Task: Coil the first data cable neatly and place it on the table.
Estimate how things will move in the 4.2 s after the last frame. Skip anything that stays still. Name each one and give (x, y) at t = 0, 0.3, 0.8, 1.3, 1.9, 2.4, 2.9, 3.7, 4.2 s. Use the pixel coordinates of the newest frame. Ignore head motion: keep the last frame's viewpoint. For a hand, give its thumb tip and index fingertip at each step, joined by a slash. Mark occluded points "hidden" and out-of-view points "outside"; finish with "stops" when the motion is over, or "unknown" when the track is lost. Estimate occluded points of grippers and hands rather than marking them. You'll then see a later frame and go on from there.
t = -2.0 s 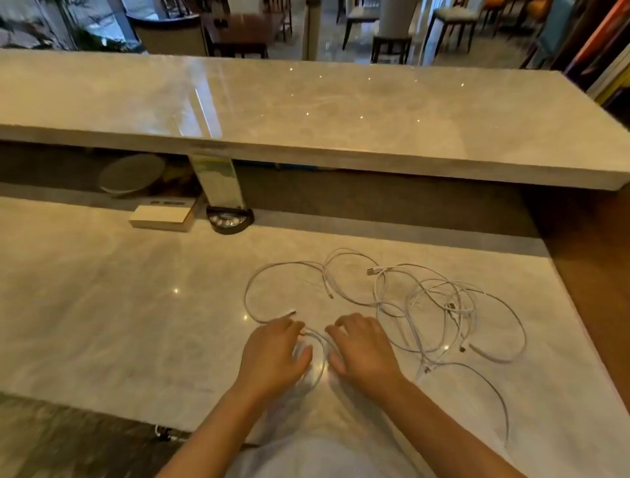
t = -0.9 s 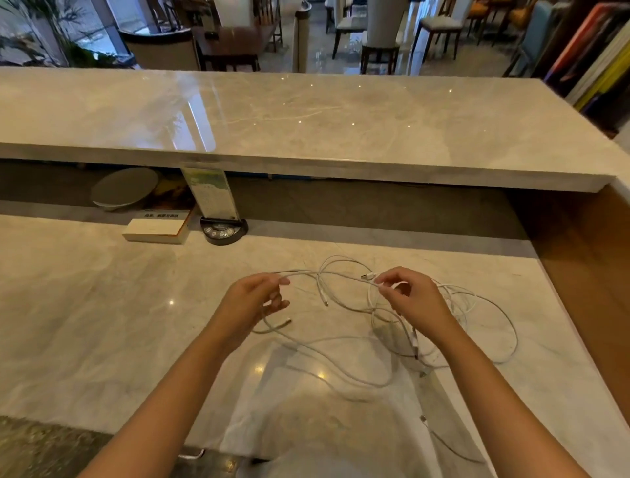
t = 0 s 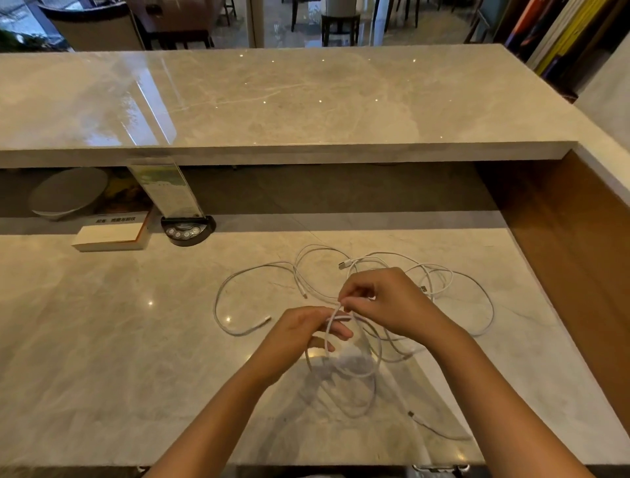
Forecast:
white data cable: (345, 350) (343, 328) (349, 330) (343, 327) (352, 327) (363, 316) (370, 305) (318, 289) (315, 288)
left hand: (332, 312)/(350, 319) (320, 298)/(337, 299) (334, 300)/(344, 309) (323, 297)/(339, 300) (332, 299)/(345, 309) (323, 291)/(342, 301) (355, 295)/(372, 303) (294, 257)/(313, 257) (299, 262)/(307, 268)
right hand: (342, 302)/(335, 305) (348, 287)/(378, 235) (380, 298)/(350, 262) (357, 297)/(344, 298) (365, 289)/(363, 270) (395, 278)/(389, 272) (406, 258)/(396, 271) (348, 335)/(335, 347) (349, 321)/(334, 327)

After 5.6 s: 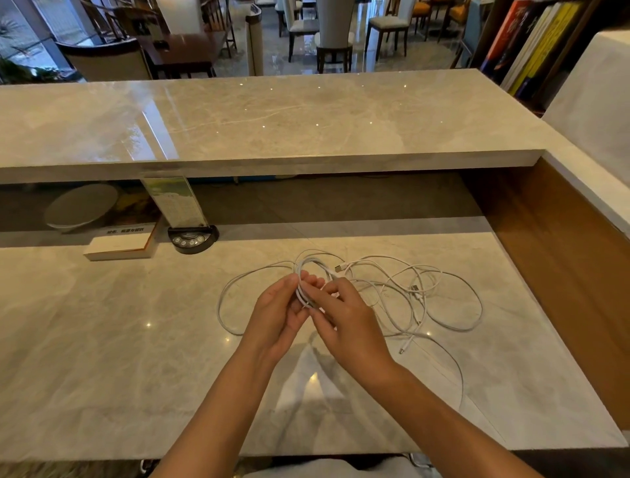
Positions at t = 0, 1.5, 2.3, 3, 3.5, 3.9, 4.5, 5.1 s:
white data cable: (315, 282) (285, 266) (310, 283) (325, 303) (321, 288) (305, 274) (328, 288) (344, 304)
left hand: (299, 274)/(314, 273) (244, 273)/(251, 269) (287, 269)/(301, 264) (313, 294)/(325, 298) (311, 281)/(327, 277) (282, 269)/(291, 264) (304, 280)/(314, 276) (323, 290)/(334, 289)
right hand: (311, 307)/(300, 282) (404, 189)/(384, 187) (339, 328)/(330, 329) (347, 259)/(343, 274) (327, 326)/(316, 287) (364, 321)/(354, 310) (406, 298)/(415, 288) (365, 311)/(364, 278)

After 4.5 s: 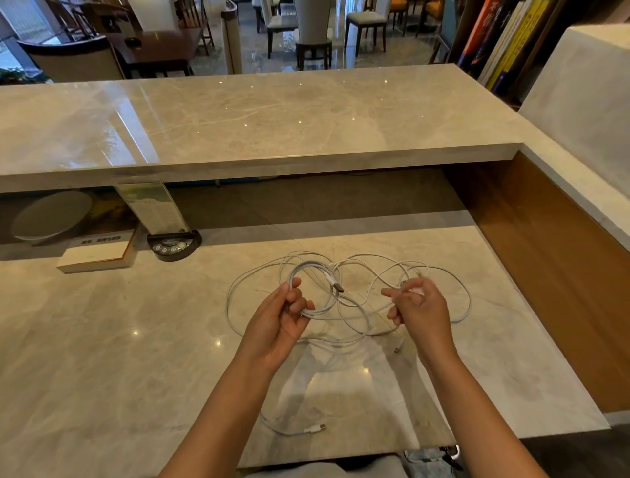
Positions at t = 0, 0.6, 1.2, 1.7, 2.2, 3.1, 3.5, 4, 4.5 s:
white data cable: (315, 291) (332, 307) (344, 318) (348, 308) (342, 302) (348, 315) (343, 314) (342, 318) (351, 322)
left hand: (290, 284)/(300, 280) (310, 293)/(321, 293) (324, 301)/(337, 303) (327, 292)/(342, 296) (319, 292)/(334, 291) (326, 295)/(341, 300) (322, 295)/(337, 300) (323, 299)/(332, 309) (334, 303)/(344, 310)
right hand: (393, 296)/(402, 287) (353, 313)/(351, 279) (378, 257)/(372, 260) (370, 281)/(366, 275) (394, 275)/(384, 269) (394, 293)/(384, 288) (379, 287)/(366, 290) (368, 300)/(355, 304) (346, 306)/(339, 284)

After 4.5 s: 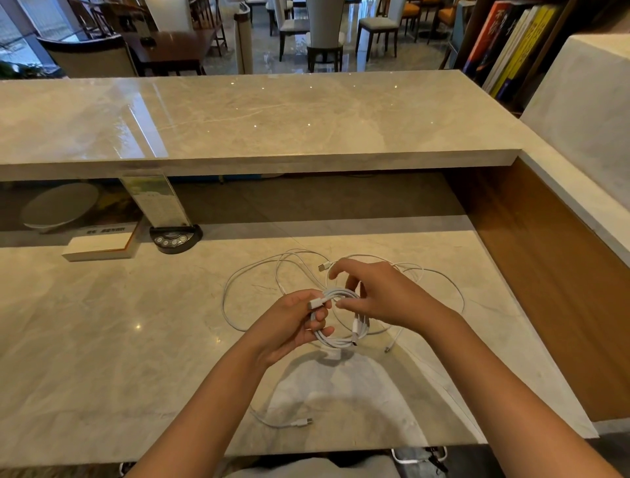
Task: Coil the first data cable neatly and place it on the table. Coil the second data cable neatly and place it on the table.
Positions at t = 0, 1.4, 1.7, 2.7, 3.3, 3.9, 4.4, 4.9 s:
white data cable: (340, 317) (341, 315) (340, 323) (290, 318) (182, 366) (173, 364) stops
white data cable: (333, 347) (333, 347) (333, 347) (333, 347) (333, 347) (333, 347) (298, 322) (294, 286)
left hand: (325, 298)/(333, 305) (326, 296)/(339, 302) (328, 302)/(341, 309) (283, 350)/(285, 331) (162, 386)/(176, 370) (162, 392)/(176, 370) (230, 364)/(233, 350) (268, 294)/(274, 295)
right hand: (336, 302)/(330, 280) (340, 300)/(341, 284) (334, 298)/(341, 294) (290, 302)/(294, 312) (194, 353)/(197, 351) (205, 351)/(209, 342) (273, 353)/(267, 343) (312, 275)/(312, 280)

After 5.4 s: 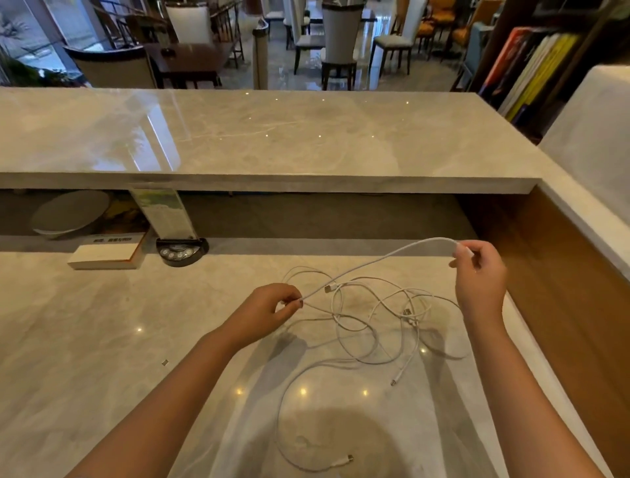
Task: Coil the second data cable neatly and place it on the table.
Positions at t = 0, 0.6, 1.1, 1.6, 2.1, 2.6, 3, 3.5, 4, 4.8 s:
white data cable: (345, 306) (351, 309) (351, 302) (363, 327) (356, 321) (371, 301) (377, 293) (363, 270) (326, 269) (338, 297)
left hand: (298, 300)/(303, 303) (349, 283)/(360, 282) (349, 285)/(360, 295) (354, 296)/(365, 292) (347, 282)/(357, 287) (356, 291)/(361, 279) (356, 277)/(367, 288) (341, 258)/(356, 264) (309, 244)/(321, 251) (320, 282)/(331, 294)
right hand: (461, 246)/(456, 244) (353, 294)/(364, 318) (361, 294)/(354, 254) (364, 298)/(362, 284) (365, 299)/(374, 291) (394, 284)/(400, 281) (405, 273)/(411, 272) (393, 251)/(403, 242) (358, 317)/(351, 326) (385, 244)/(368, 254)

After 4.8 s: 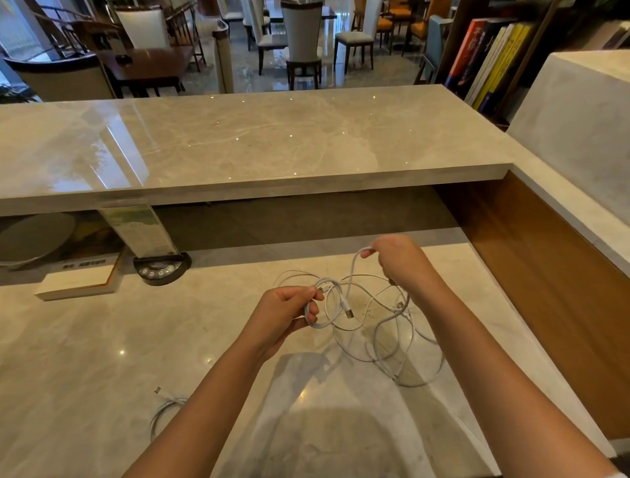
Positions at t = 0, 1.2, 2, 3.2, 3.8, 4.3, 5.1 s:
white data cable: (333, 301) (324, 288) (336, 310) (303, 282) (333, 296) (340, 310) (349, 302)
left hand: (314, 288)/(326, 299) (301, 274)/(313, 275) (320, 296)/(333, 306) (281, 276)/(289, 274) (311, 291)/(318, 296) (317, 300)/(323, 303) (325, 294)/(333, 301)
right hand: (374, 242)/(358, 254) (335, 322)/(329, 324) (363, 270)/(377, 287) (350, 327)/(339, 314) (380, 310)/(376, 298) (352, 322)/(355, 300) (417, 278)/(405, 279)

